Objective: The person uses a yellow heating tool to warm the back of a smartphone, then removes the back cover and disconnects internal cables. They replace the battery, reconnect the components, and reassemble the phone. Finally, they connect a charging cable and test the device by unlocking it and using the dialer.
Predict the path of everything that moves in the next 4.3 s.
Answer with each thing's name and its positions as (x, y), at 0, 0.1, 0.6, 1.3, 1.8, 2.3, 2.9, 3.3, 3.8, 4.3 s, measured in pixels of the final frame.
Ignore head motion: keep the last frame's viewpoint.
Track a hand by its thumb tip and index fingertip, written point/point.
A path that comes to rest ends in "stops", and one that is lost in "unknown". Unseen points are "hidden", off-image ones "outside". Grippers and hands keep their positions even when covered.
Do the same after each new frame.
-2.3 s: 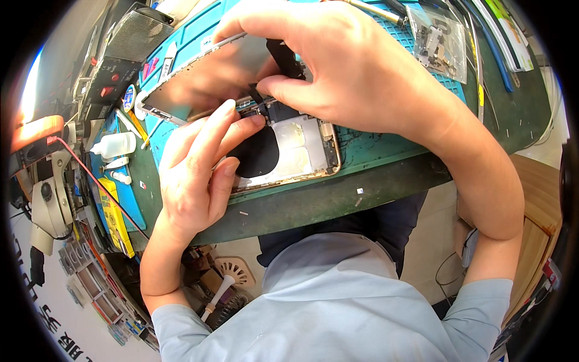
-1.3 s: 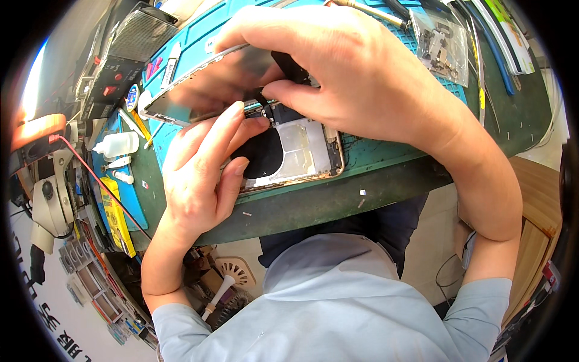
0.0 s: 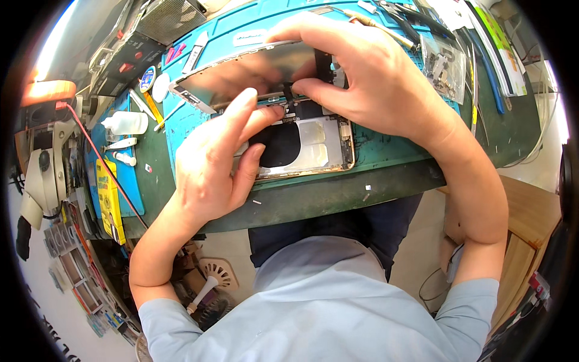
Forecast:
white smartphone: (274, 122) (282, 116) (278, 118) (279, 114) (284, 116) (288, 120) (284, 120) (284, 128) (285, 128) (279, 122)
left hand: (254, 142)/(259, 89) (255, 142)/(267, 90) (251, 142)/(261, 95) (247, 140)/(260, 91) (247, 141)/(264, 93) (249, 139)/(272, 94) (247, 142)/(267, 101) (260, 149)/(274, 115) (254, 145)/(272, 116) (265, 167)/(266, 123)
right hand: (308, 80)/(275, 42) (307, 79)/(276, 40) (310, 85)/(281, 44) (311, 85)/(281, 43) (311, 85)/(284, 43) (310, 85)/(283, 43) (310, 81)/(286, 38) stops

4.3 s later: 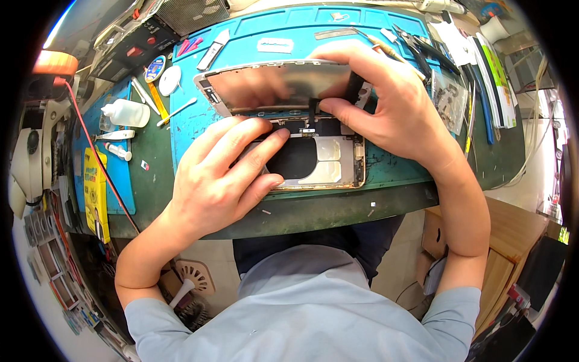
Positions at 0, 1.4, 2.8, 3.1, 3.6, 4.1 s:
white smartphone: (293, 134) (293, 133) (289, 137) (289, 151) stops
left hand: (275, 177)/(281, 133) (261, 169)/(280, 136) (254, 272)/(259, 274) (221, 247)/(215, 238) (200, 200)/(195, 189) (193, 157)/(193, 159)
right hand: (333, 105)/(319, 58) (331, 101)/(316, 57) (372, 144)/(356, 123) (365, 152)/(363, 124) (357, 170)/(401, 107) (407, 174)/(436, 94)

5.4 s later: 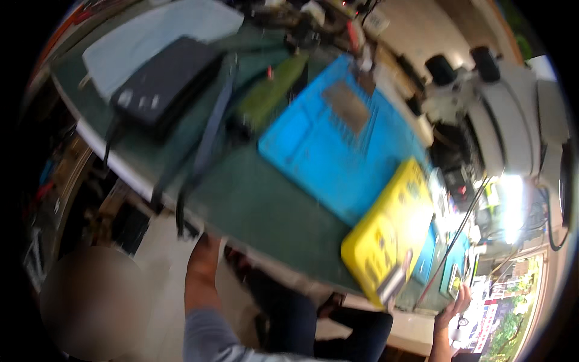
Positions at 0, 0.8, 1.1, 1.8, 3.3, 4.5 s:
black phone battery: hidden (414, 337) (422, 339) (448, 311) (444, 292) (441, 292)
left hand: (228, 204)/(219, 197) (407, 345)/(404, 336) (416, 344)/(411, 343) (438, 292)/(460, 265) (450, 270)/(465, 260) (447, 275)/(462, 267)
right hand: (451, 301)/(461, 285) (419, 345)/(419, 326) (432, 339)/(430, 328) (449, 312)/(452, 302) (447, 297)/(454, 288) (441, 301)/(450, 281)

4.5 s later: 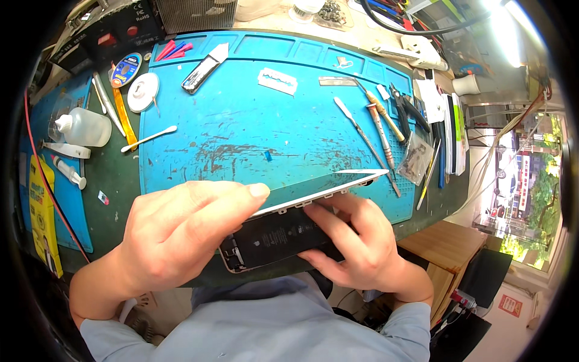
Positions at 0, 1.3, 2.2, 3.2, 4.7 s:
black phone battery: (282, 236) (285, 235) (283, 236) (284, 232) (254, 248)
left hand: (222, 214)/(251, 192) (231, 224)/(262, 201) (229, 219)/(261, 200) (235, 218)/(258, 195) (229, 215)/(262, 196)
right hand: (309, 249)/(312, 205) (328, 217)/(328, 200) (312, 228)/(327, 202) (336, 239)/(339, 225) (280, 256)/(267, 237)

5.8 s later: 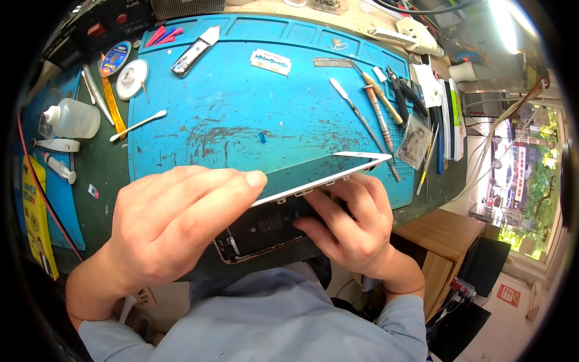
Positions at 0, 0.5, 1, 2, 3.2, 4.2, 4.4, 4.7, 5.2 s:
white smartphone: (285, 206) (284, 207) (282, 207) (285, 207) (282, 204) (283, 207) (281, 206) (284, 208) (279, 190)
black phone battery: (275, 224) (274, 223) (273, 225) (273, 224) (263, 228) (269, 226) (269, 225) (271, 227) (300, 222)
left hand: (218, 203)/(251, 178) (220, 202)/(253, 177) (220, 202)/(253, 177) (221, 202)/(256, 177) (222, 203)/(256, 178) (219, 203)/(255, 177) (219, 203)/(255, 177) (221, 201)/(256, 178) (214, 208)/(205, 159)
right hand: (305, 220)/(308, 189) (294, 228)/(310, 189) (295, 225)/(308, 189) (306, 225)/(316, 214) (298, 224)/(302, 210) (314, 213)/(313, 204) (314, 216)/(312, 207) (318, 216)/(316, 208) (342, 152)/(341, 133)

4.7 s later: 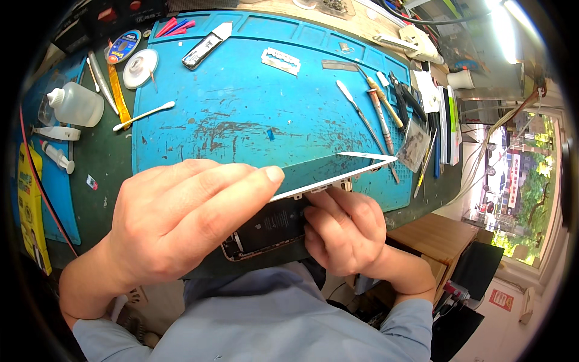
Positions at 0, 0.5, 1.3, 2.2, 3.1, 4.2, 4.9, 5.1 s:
white smartphone: (289, 205) (284, 186) (286, 174) (288, 180) (295, 180) (290, 179) (289, 187) (283, 195)
black phone battery: (279, 222) (308, 217) (281, 204) (292, 213) (294, 213) (288, 212) stops
left hand: (226, 196)/(268, 171) (222, 202)/(225, 147) (295, 271)/(288, 210) (288, 251)/(275, 210) (279, 250)/(278, 213) (273, 234)/(277, 190) (277, 253)/(295, 230) (256, 287)/(243, 271)
right hand: (321, 214)/(319, 206) (345, 152)/(345, 133) (338, 150)/(339, 139) (340, 155)/(340, 144) (341, 156)/(339, 147) (338, 153)/(339, 141) (345, 156)/(338, 148) (356, 169)/(341, 170)

